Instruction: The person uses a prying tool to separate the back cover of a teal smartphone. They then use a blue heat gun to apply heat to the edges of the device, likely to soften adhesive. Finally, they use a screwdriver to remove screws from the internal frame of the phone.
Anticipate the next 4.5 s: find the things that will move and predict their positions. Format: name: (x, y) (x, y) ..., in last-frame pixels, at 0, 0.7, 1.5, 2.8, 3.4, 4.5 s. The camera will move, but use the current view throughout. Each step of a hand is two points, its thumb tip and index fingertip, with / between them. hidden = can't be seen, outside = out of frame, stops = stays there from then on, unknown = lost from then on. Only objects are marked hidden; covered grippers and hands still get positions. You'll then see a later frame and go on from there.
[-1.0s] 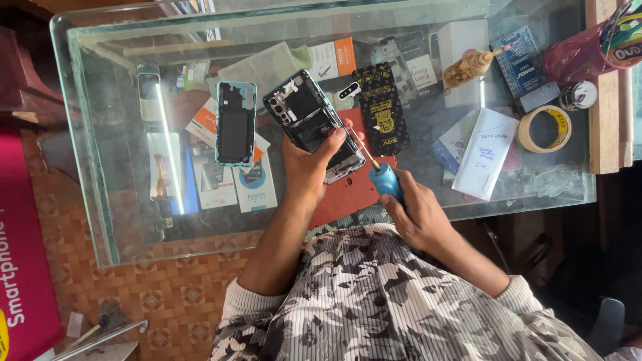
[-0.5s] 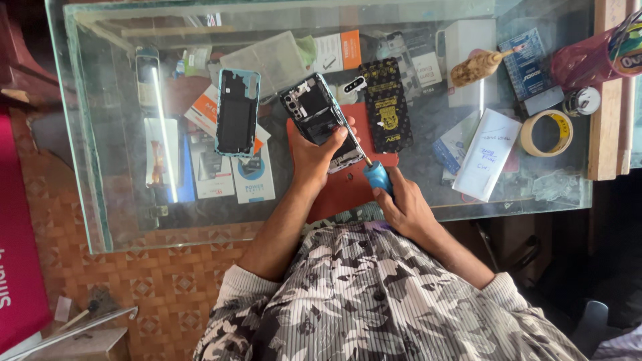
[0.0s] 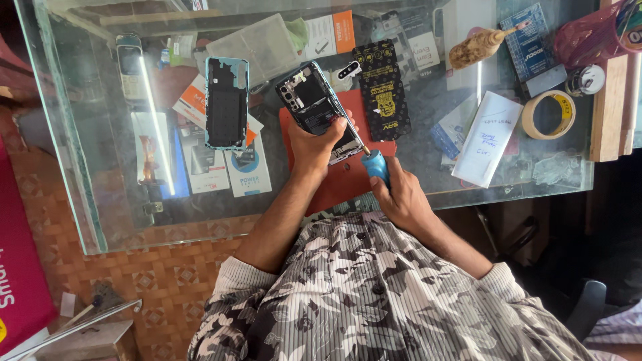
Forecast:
left hand: (345, 118)/(336, 106) (346, 119)/(337, 106) (346, 119)/(338, 107) (348, 121)/(344, 112) (345, 118)/(341, 106) (354, 124)/(347, 114)

